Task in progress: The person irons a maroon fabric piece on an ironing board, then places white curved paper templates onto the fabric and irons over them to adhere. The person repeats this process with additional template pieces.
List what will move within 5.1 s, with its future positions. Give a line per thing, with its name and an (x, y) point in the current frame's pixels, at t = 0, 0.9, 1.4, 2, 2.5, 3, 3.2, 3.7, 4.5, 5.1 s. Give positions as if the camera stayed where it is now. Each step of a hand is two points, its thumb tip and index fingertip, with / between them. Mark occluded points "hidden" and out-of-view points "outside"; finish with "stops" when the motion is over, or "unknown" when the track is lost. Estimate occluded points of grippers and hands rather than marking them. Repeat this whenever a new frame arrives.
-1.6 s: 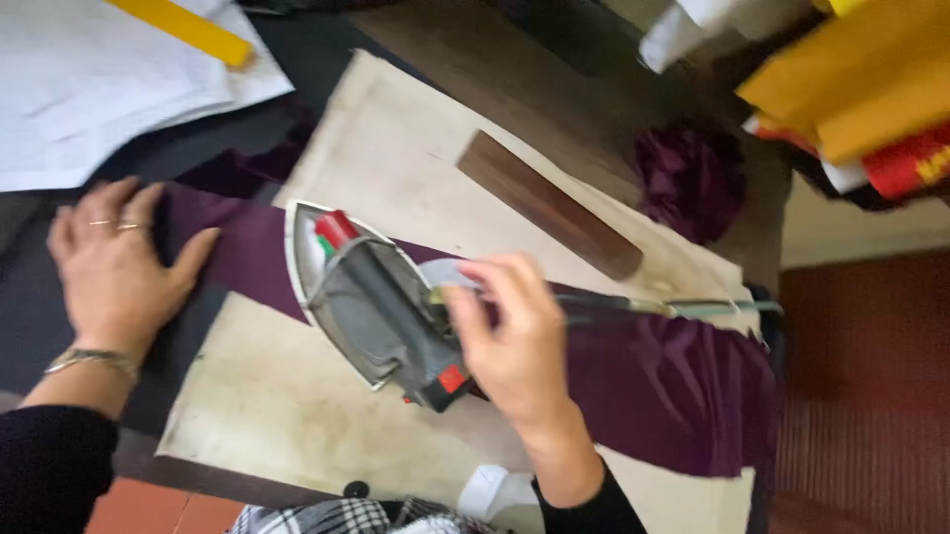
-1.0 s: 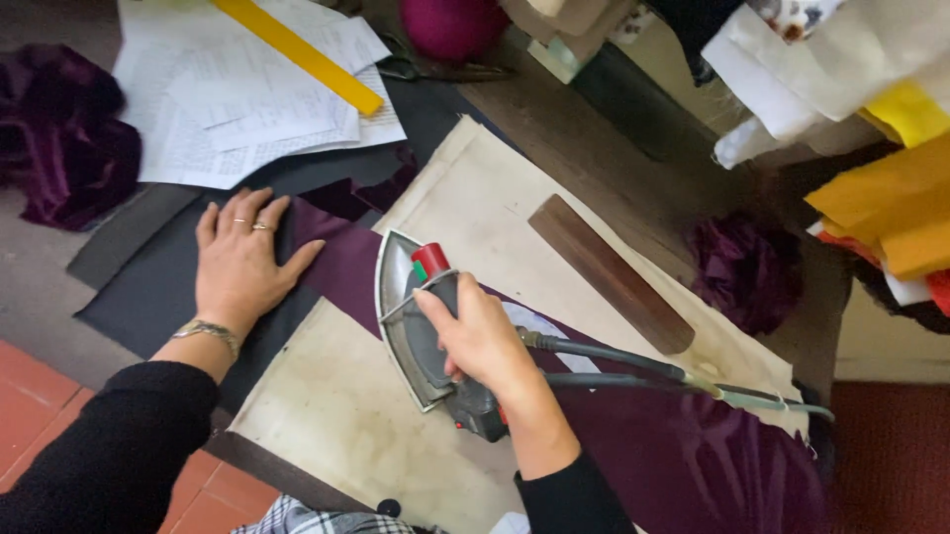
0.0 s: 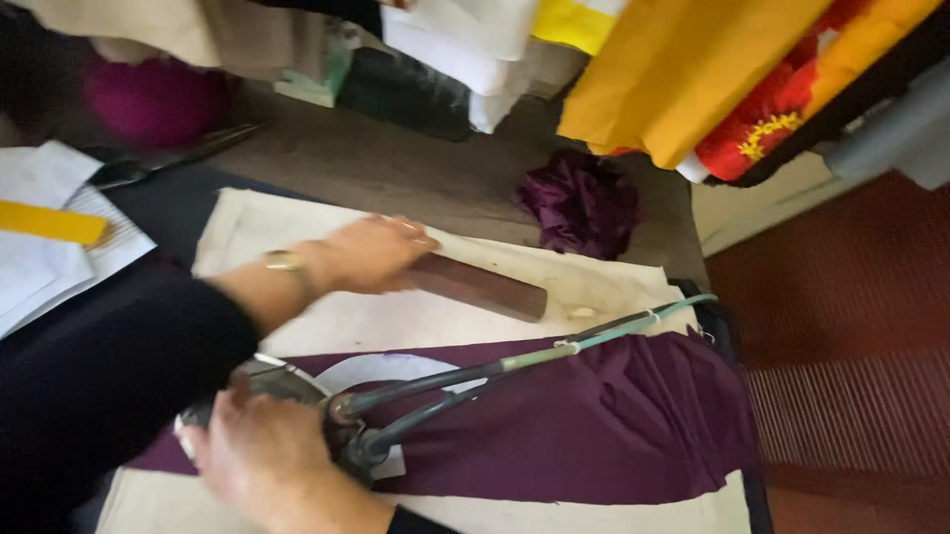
steam iron: (282, 403) (270, 424) (234, 453) (201, 470) (209, 459) (207, 468) (223, 458) (408, 258) (421, 261) (413, 262)
long wooden pressing block: (445, 277) (18, 354) outside outside outside outside outside outside (197, 378) (186, 410)
left hand: (412, 287)/(436, 247) (82, 348)/outside (38, 478)/outside (34, 470)/outside (34, 469)/outside (30, 473)/outside (33, 473)/outside (42, 477)/outside (236, 402)/(218, 343) (200, 441)/(185, 382)
right hand: (180, 428)/(238, 410) (189, 425)/(247, 395) (183, 420)/(245, 393) (160, 422)/(226, 414) (172, 416)/(235, 399) (166, 442)/(231, 412) (200, 413)/(247, 399) (410, 237)/(416, 230) (406, 235)/(433, 234) (401, 237)/(429, 231)

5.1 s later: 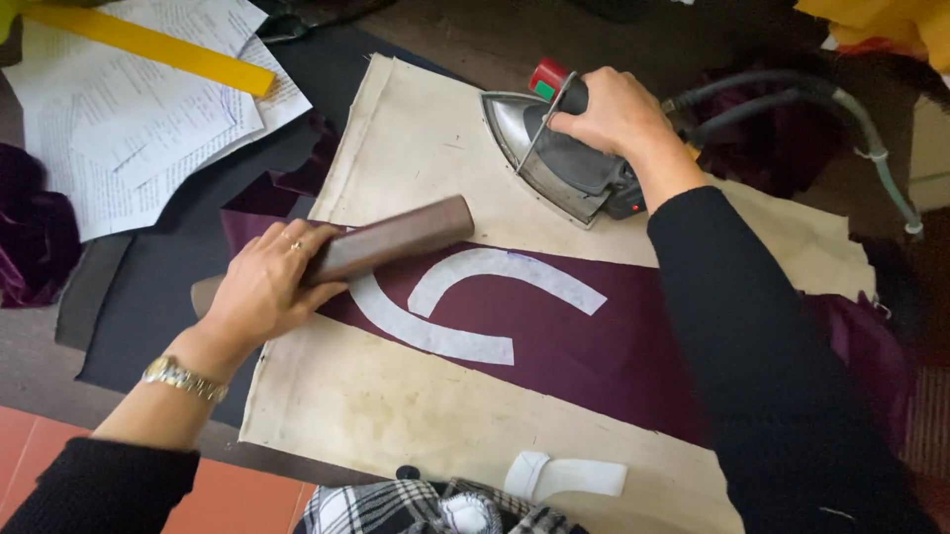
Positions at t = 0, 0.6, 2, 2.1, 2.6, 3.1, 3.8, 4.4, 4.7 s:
long wooden pressing block: (338, 257) (356, 303) (381, 391) (380, 389) (383, 328) (399, 358) (390, 340) (319, 278) (297, 258)
left hand: (344, 287)/(335, 233) (353, 326)/(348, 273) (412, 413)/(433, 377) (407, 417)/(399, 350) (408, 365)/(416, 316) (411, 393)/(432, 341) (395, 382)/(386, 327) (343, 308)/(309, 265) (329, 288)/(292, 241)

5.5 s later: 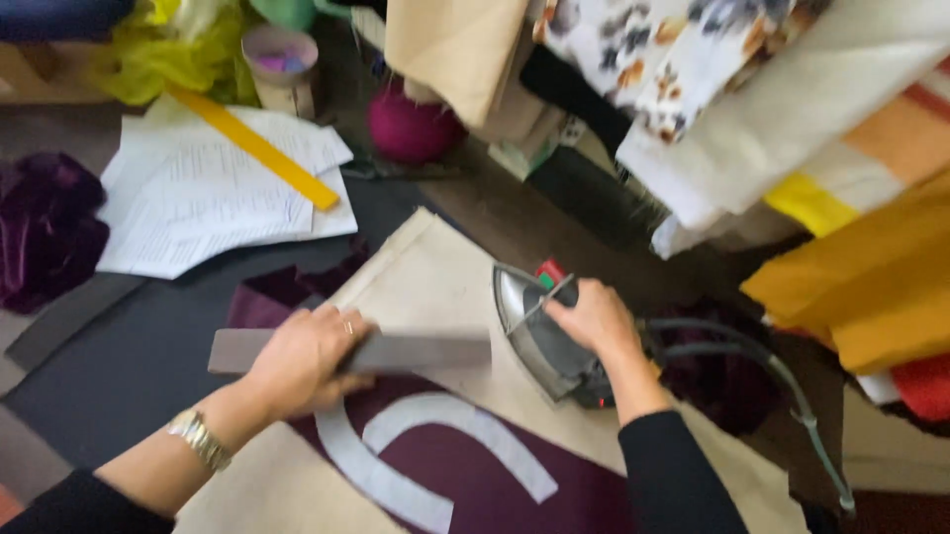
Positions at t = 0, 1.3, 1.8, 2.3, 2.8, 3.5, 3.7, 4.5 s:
steam iron: (552, 335) (571, 331) stops
long wooden pressing block: (352, 352) hidden hidden hidden (433, 252) stops
long maroon fabric piece: (490, 497) (490, 497) (475, 483) (473, 476) (472, 483) (472, 480) (469, 474) (438, 457)
right hand: (550, 303)/(568, 308) (746, 515)/(748, 510) outside outside outside outside outside outside

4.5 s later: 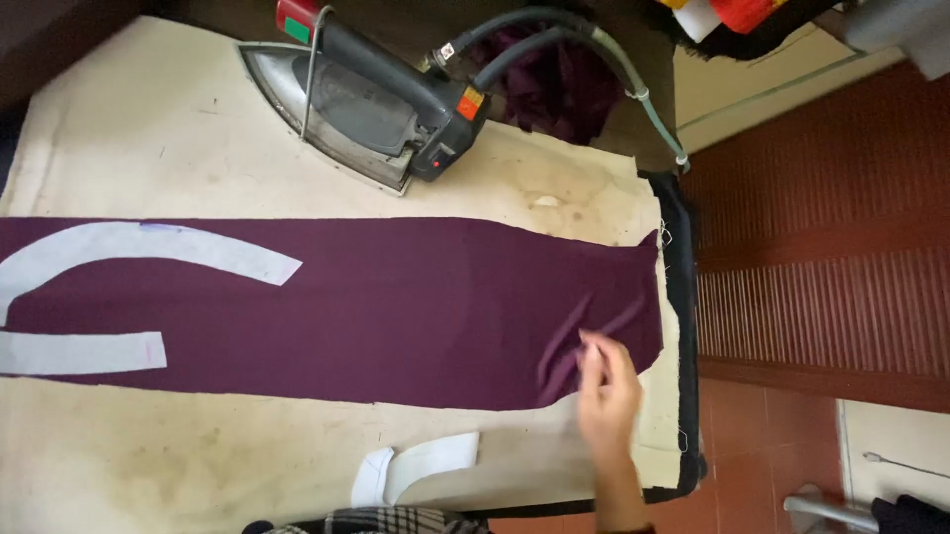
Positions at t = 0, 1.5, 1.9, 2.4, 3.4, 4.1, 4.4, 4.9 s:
long maroon fabric piece: (304, 314) (308, 318) (307, 308) (309, 309) (310, 313) (303, 310) (349, 306) (349, 306)
left hand: (134, 340)/(110, 264) (137, 285)/(113, 222) (218, 389)/(209, 341) (163, 406)/(202, 372) (263, 418)/(288, 402) (279, 392)/(282, 365) (331, 336)/(315, 268) (341, 343)/(327, 270)
right hand: (584, 351)/(576, 333) (587, 278)/(603, 252) (650, 347)/(660, 358) (628, 349)/(645, 359) (632, 340)/(647, 338) (657, 340)/(661, 316) (452, 295)/(455, 253) (604, 291)/(621, 266)

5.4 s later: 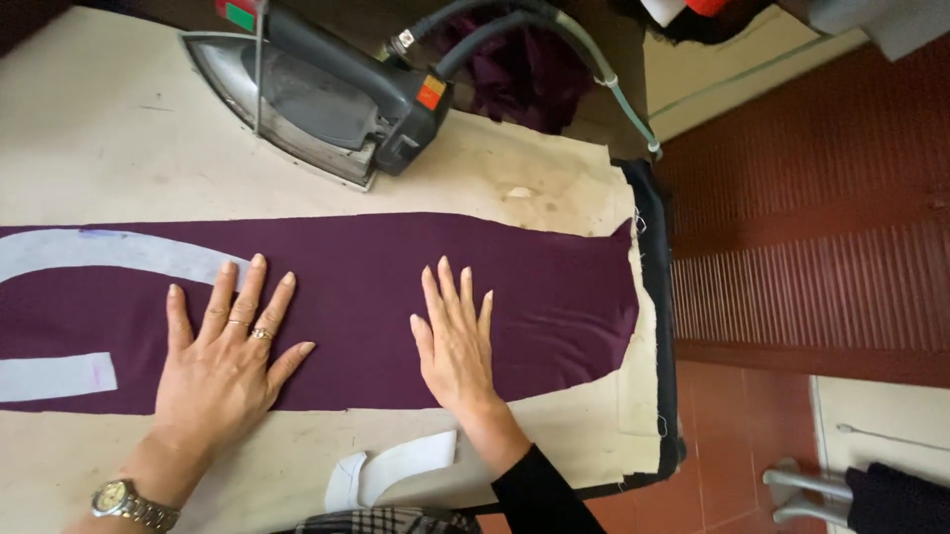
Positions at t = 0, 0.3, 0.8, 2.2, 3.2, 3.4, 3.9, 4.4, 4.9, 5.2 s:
long maroon fabric piece: (319, 311) (319, 311) (331, 310) (328, 309) (282, 311) stops
white curved template strip: (392, 464) (392, 464) (392, 464) (392, 464) (392, 464) (392, 464) (392, 464) (392, 464) (384, 468) (338, 445)
left hand: (309, 352)/(291, 277) (305, 353)/(289, 276) (306, 353)/(288, 275) (307, 353)/(289, 276) (307, 356)/(289, 278) (306, 355)/(286, 279) (323, 479)/(333, 425) (268, 518)/(260, 499) (337, 508)/(328, 484) (267, 476)/(256, 465)
right hand: (422, 316)/(435, 269) (575, 335)/(598, 313) (626, 317)/(636, 318) (625, 310)/(646, 311) (535, 325)/(560, 293) (619, 350)/(641, 334) (483, 377)/(499, 332) (480, 462)/(483, 427) (421, 476)/(411, 471) (394, 459)/(377, 434)

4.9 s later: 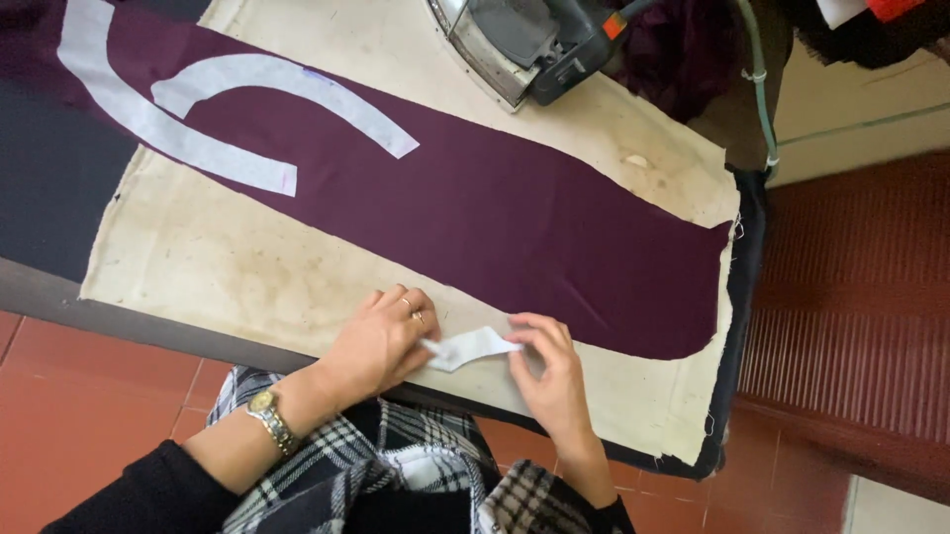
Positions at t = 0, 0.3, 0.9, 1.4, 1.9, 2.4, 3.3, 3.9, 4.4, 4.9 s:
white curved template strip: (469, 347) (445, 307) (411, 304) (405, 296) (401, 291) (404, 289) (415, 285) (410, 268) (404, 265) (407, 254)
white curved template strip: hidden hidden hidden hidden hidden hidden (428, 227) (770, 190) (669, 145) (644, 144)
left hand: (433, 355)/(432, 332) (406, 292)/(395, 284) (383, 272)/(380, 239) (384, 266)/(391, 218) (379, 267)/(382, 217) (384, 268)/(386, 220) (373, 235)/(375, 231) (348, 228)/(352, 234) (352, 240)/(350, 237) (361, 231)/(358, 231)
right hand: (514, 349)/(506, 342) (503, 319)/(489, 299) (447, 253)/(446, 249) (422, 251)/(418, 261) (425, 251)/(418, 242) (410, 251)/(411, 251) (453, 232)/(452, 229) (833, 208)/(838, 209) (647, 156)/(650, 152) (605, 178)/(595, 165)

